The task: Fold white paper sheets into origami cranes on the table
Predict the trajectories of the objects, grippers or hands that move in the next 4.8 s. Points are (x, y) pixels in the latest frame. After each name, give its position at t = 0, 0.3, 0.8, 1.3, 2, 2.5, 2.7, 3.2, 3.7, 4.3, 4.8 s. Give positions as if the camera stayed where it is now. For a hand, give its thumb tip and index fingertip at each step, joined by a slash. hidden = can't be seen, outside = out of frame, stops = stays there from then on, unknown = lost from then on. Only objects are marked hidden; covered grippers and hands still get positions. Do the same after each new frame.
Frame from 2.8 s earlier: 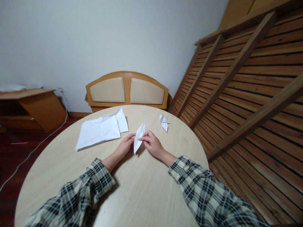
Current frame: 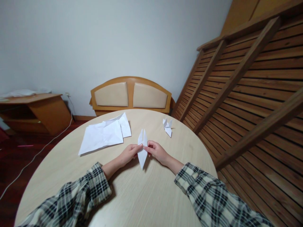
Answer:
white origami crane: (143, 148) (142, 149) (143, 148) (143, 149) (145, 151) (148, 155) (150, 156) (150, 159) stops
left hand: (143, 145)/(140, 155) (143, 144)/(141, 157) (144, 146)/(146, 157) (144, 146)/(142, 159) (145, 150)/(140, 159) (149, 157)/(141, 163) (141, 144)/(143, 148) (141, 145)/(142, 142) (142, 147)/(143, 145) (142, 147)/(142, 147) (141, 149)/(140, 146)
right hand: (143, 147)/(147, 150) (143, 147)/(147, 150) (143, 145)/(145, 153) (144, 147)/(147, 154) (145, 144)/(145, 146) (145, 141)/(147, 145) (145, 142)/(145, 145) (142, 147)/(140, 151) (143, 146)/(140, 151) (142, 147)/(141, 153) (141, 149)/(140, 152)

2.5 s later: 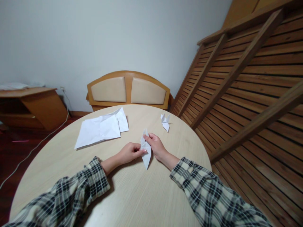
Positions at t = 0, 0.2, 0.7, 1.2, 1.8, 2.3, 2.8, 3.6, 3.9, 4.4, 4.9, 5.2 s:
white origami crane: (146, 149) (147, 149) (147, 152) (148, 153) (148, 154) (147, 154) (146, 153) (144, 153) (142, 151) (141, 147) (140, 146) (144, 140)
left hand: (146, 151)/(138, 156) (139, 138)/(141, 141) (139, 138)/(140, 136) (140, 140)/(140, 139) (139, 141)/(139, 141) (139, 143)/(137, 139) (139, 140)/(137, 140) (138, 138)/(137, 142) (136, 136)/(135, 139) (134, 133)/(134, 138) (134, 133)/(133, 138) (135, 134)/(132, 142)
right hand: (143, 135)/(145, 139) (143, 135)/(143, 139) (140, 140)/(138, 145) (140, 140)/(138, 145) (140, 140)/(138, 147) (139, 142)/(138, 145) (138, 142)/(138, 143) (137, 142)/(139, 145) (137, 143)/(138, 144) (138, 144)/(138, 143) (138, 142)/(139, 144) (144, 136)/(144, 137)

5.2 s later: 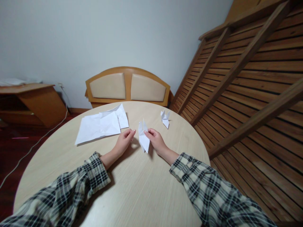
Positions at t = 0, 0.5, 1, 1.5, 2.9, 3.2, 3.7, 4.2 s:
white origami crane: (143, 137) (143, 135) (139, 132) (139, 135) (139, 144) (138, 140) (138, 136) (138, 134)
left hand: (135, 131)/(132, 139) (140, 137)/(140, 140) (135, 132)/(137, 135) (136, 133)/(137, 137) (134, 138)/(132, 144) (133, 135)/(130, 141) (132, 132)/(131, 137) (131, 131)/(130, 137)
right hand: (144, 132)/(144, 134) (145, 130)/(146, 131) (147, 129)/(142, 130) (144, 131)/(144, 136) (142, 142)/(144, 143) (143, 139)/(146, 140) (143, 134)/(147, 138) (144, 133)/(147, 137)

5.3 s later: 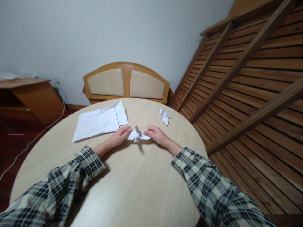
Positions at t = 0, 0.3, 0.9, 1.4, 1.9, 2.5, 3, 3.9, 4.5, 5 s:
white origami crane: (138, 134) (138, 134) (139, 132) (140, 130) (141, 127) (166, 110) (184, 107) (174, 116) (176, 114) (176, 114)
left hand: (132, 129)/(133, 135) (132, 129)/(132, 136) (132, 129)/(130, 135) (130, 127)/(128, 132) (128, 125)/(127, 125) (128, 125)/(128, 125) (128, 125)/(128, 124) (127, 127)/(128, 126) (113, 131)/(111, 127) unknown
right hand: (143, 132)/(147, 135) (143, 132)/(147, 135) (144, 130)/(147, 133) (147, 127)/(149, 131) (151, 125)/(151, 125) (175, 114)/(173, 115) (186, 118)/(186, 117) (176, 117)/(177, 120) (171, 117)/(172, 120) (171, 117)/(172, 120)

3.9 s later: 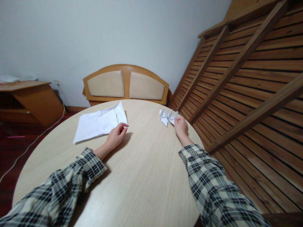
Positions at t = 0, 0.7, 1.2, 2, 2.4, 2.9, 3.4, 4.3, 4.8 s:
creased white paper sheet: (96, 125) (96, 125) (99, 124) (105, 121) (121, 121) (132, 131) (139, 128) (136, 131) (135, 139)
left hand: (127, 129)/(128, 127) (113, 133)/(111, 129) unknown
right hand: (175, 118)/(176, 120) (170, 118)/(171, 121) (170, 118)/(171, 121) (166, 119)/(167, 122) (157, 121)/(156, 124) (146, 131)/(145, 129) (150, 130)/(148, 126) (150, 131)/(148, 128) (155, 127)/(151, 130)

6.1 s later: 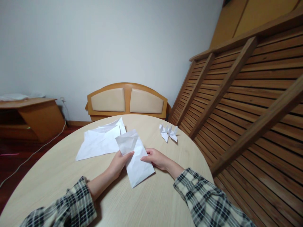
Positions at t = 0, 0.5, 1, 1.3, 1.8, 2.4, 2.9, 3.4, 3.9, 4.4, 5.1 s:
creased white paper sheet: (135, 157) (137, 161) (136, 168) (136, 165) (141, 143) (134, 142) (133, 143) (138, 135) (127, 143) (126, 144) (127, 146)
left hand: (135, 152)/(134, 148) (136, 155)/(135, 151) (137, 158)/(137, 159) (133, 153)/(134, 155) (121, 143)/(132, 145) (122, 144)/(124, 144) (118, 141)/(119, 148) (118, 141)/(124, 145) (130, 149)/(132, 152) (128, 149)/(129, 149) (129, 150)/(128, 151)
right hand: (140, 160)/(138, 157) (139, 158)/(140, 159) (142, 155)/(142, 155) (144, 148)/(147, 156) (154, 137)/(151, 142) (151, 141)/(148, 145) (148, 143)/(149, 147) (153, 140)/(154, 142) (144, 148)/(144, 148) (148, 146)/(148, 136) (149, 154)/(141, 149)

